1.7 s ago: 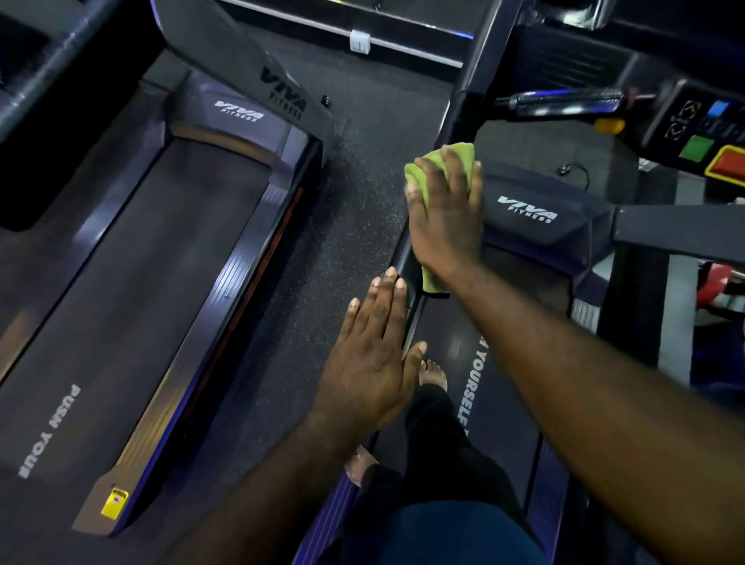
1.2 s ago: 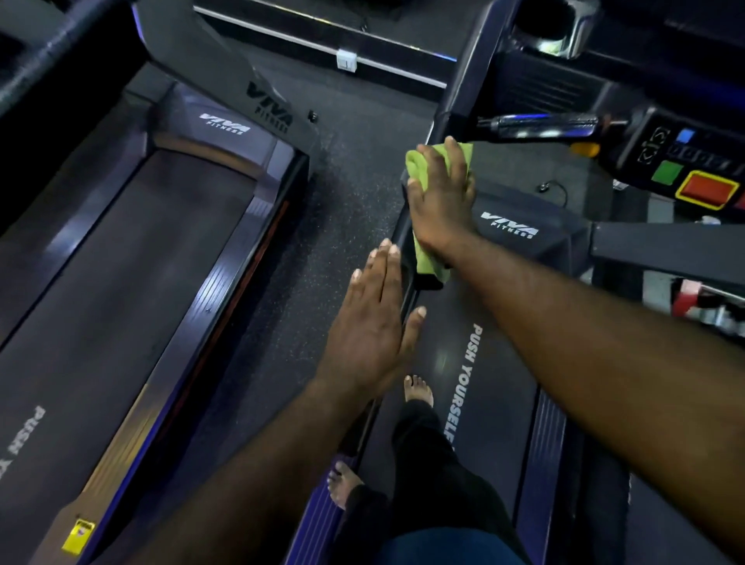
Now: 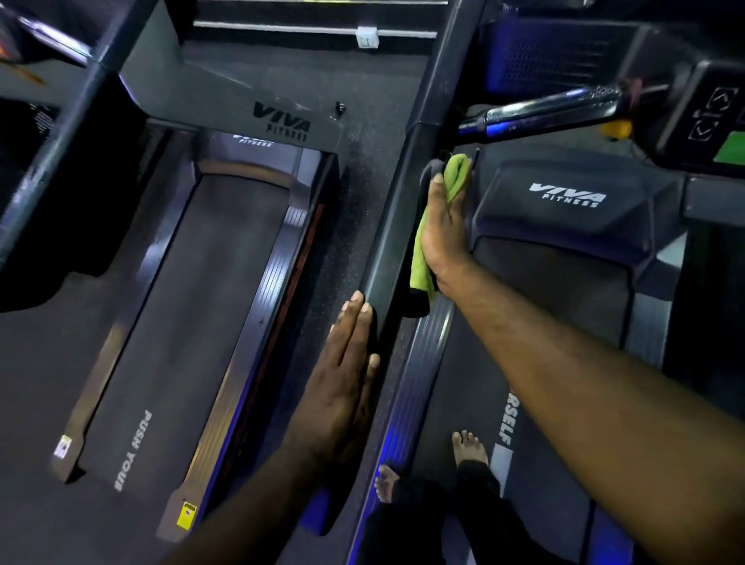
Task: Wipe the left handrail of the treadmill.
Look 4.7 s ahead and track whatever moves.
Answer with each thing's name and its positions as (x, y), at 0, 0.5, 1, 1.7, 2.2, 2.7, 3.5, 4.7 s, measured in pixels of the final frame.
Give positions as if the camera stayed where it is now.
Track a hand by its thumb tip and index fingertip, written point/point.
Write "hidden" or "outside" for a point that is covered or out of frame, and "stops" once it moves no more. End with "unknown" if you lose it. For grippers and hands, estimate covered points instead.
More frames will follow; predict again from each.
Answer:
green and grey microfiber cloth: (433, 227) (435, 220) (431, 241) (376, 446) (343, 505) (363, 482) (334, 461) (384, 222)
left hand: (373, 354)/(365, 306) (372, 353)/(364, 305) (371, 353)/(364, 305) (364, 354)/(363, 310) (376, 360)/(361, 307) (387, 374)/(362, 308) (247, 432)/(268, 402) (345, 394)/(344, 356)
right hand: (436, 176)/(465, 167) (446, 161)/(463, 158) (436, 210)/(447, 197) (380, 401)/(400, 363) (369, 445)/(391, 413) (381, 435)/(377, 421) (300, 444)/(340, 389) (332, 245)/(370, 217)

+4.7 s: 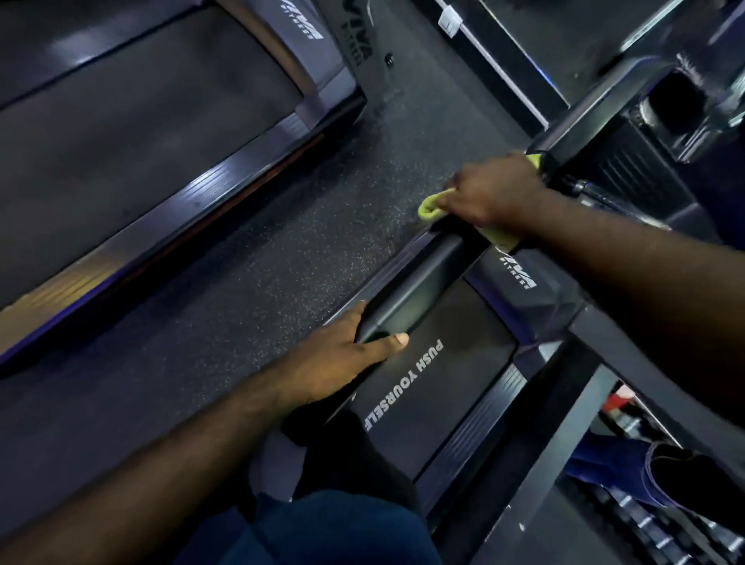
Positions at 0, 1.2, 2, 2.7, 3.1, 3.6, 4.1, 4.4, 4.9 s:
green and grey microfiber cloth: (480, 212) (496, 182) (360, 357) (324, 469) (288, 440) (357, 416) (431, 324) (463, 290) (456, 305)
left hand: (408, 338)/(371, 300) (415, 327)/(392, 323) (231, 318)/(221, 344) (353, 313)/(345, 306) (424, 334)/(395, 301) (417, 343)/(398, 303) (475, 284)/(448, 241) (476, 283)/(449, 238) (485, 275)/(452, 236)
right hand: (429, 200)/(460, 197) (462, 198)/(484, 183) (258, 365)/(290, 357) (350, 459)/(347, 442) (343, 401)/(322, 377) (389, 363)/(381, 368) (471, 279)/(452, 278) (490, 260)/(477, 259) (484, 247)/(466, 246)

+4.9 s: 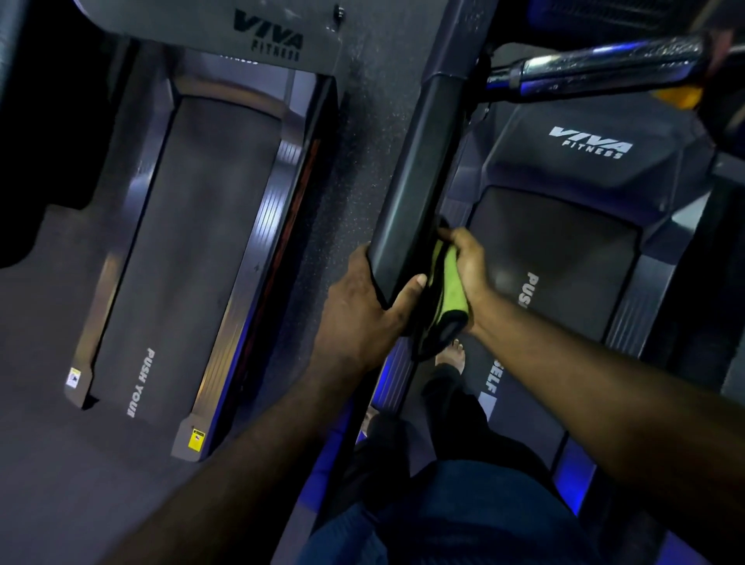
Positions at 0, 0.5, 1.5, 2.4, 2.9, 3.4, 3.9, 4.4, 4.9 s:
green and grey microfiber cloth: (445, 294) (446, 192) (320, 379) (638, 137) (552, 90) (536, 103) (536, 100) (542, 93) (653, 72)
left hand: (423, 275)/(379, 244) (426, 301)/(381, 238) (269, 440)/(279, 432) (465, 157)/(404, 111) (487, 152)/(410, 72) (483, 154)/(407, 71) (485, 150)/(408, 66) (486, 153)/(410, 64) (499, 154)/(475, 32)
right hand: (444, 215)/(426, 224) (417, 213)/(452, 160) (283, 412)/(295, 376) (612, 92)/(649, 1) (547, 131)/(544, 12) (498, 114)/(527, 62) (492, 108)/(524, 56) (489, 110)/(522, 53) (600, 108)/(628, 44)

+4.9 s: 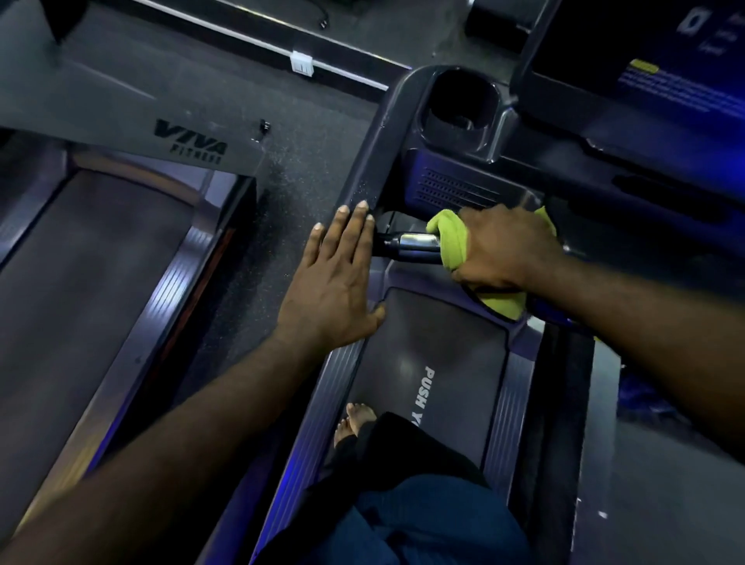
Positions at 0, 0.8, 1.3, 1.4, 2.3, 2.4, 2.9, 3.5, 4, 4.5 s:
green and grey microfiber cloth: (483, 259) (471, 257) (448, 244) (432, 244) (428, 260) (434, 259) (454, 253) (433, 255) (462, 260) (485, 225)
left hand: (382, 304)/(362, 216) (389, 300)/(382, 227) (390, 306)/(375, 228) (385, 307)/(373, 232) (389, 305)/(369, 220) (390, 307)/(370, 223) (388, 295)/(360, 213) (392, 301)/(363, 208) (390, 303)/(372, 215) (382, 296)/(366, 214)
right hand: (453, 277)/(467, 236) (430, 268)/(462, 213) (397, 253)/(401, 222) (408, 264)/(411, 223) (392, 247)/(396, 223) (397, 254)/(401, 222) (406, 254)/(449, 219) (384, 251)/(393, 223) (411, 252)/(454, 226) (474, 218)/(497, 199)

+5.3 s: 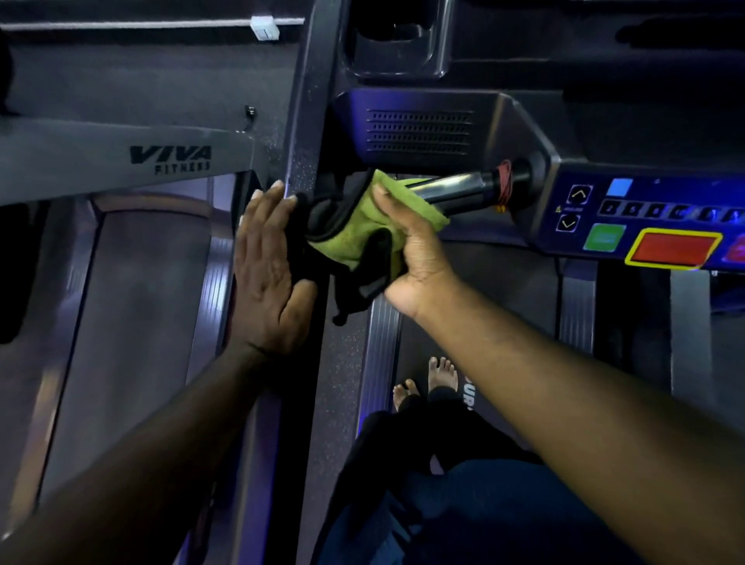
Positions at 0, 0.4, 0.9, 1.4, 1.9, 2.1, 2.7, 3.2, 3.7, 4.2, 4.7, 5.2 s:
green and grey microfiber cloth: (363, 231) (351, 230) (382, 286) (440, 181) (456, 172) (440, 196) (432, 211) (307, 116) (310, 134) (309, 122) (324, 25) (334, 9)
left hand: (305, 280)/(291, 201) (314, 273)/(293, 200) (329, 283)/(322, 224) (344, 295)/(342, 234) (346, 282)/(334, 248) (347, 285)/(339, 229) (362, 302)/(346, 209) (319, 258)/(229, 206) (331, 243)/(249, 199) (335, 238)/(284, 211) (334, 170)/(271, 138) (333, 162)/(271, 130)
right hand: (378, 191)/(359, 193) (348, 182)/(352, 194) (351, 248)/(361, 245) (400, 229)/(378, 166) (420, 187)/(398, 162) (397, 228)/(386, 184) (401, 244)/(400, 184) (319, 197)/(251, 102) (274, 137)/(275, 135) (260, 129)/(277, 114) (280, 32)/outside (287, 12)/outside

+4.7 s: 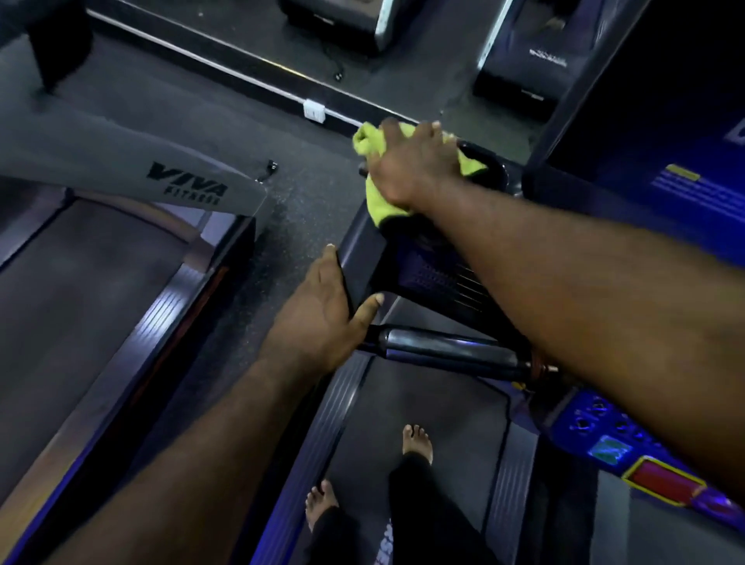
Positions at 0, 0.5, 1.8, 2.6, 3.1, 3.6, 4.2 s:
green and grey microfiber cloth: (405, 169) (416, 161) (419, 167) (498, 267) (474, 275) (523, 324) (478, 246)
left hand: (379, 295)/(328, 241) (382, 289)/(332, 235) (382, 283)/(332, 234) (381, 317)/(329, 234) (376, 295)/(343, 234) (379, 292)/(343, 227) (411, 186)/(368, 167)
right hand: (369, 161)/(393, 131) (380, 148)/(409, 123) (379, 151)/(407, 130) (512, 305)/(454, 304) (495, 319)/(433, 324) (502, 328)/(472, 310) (439, 235)/(444, 225)

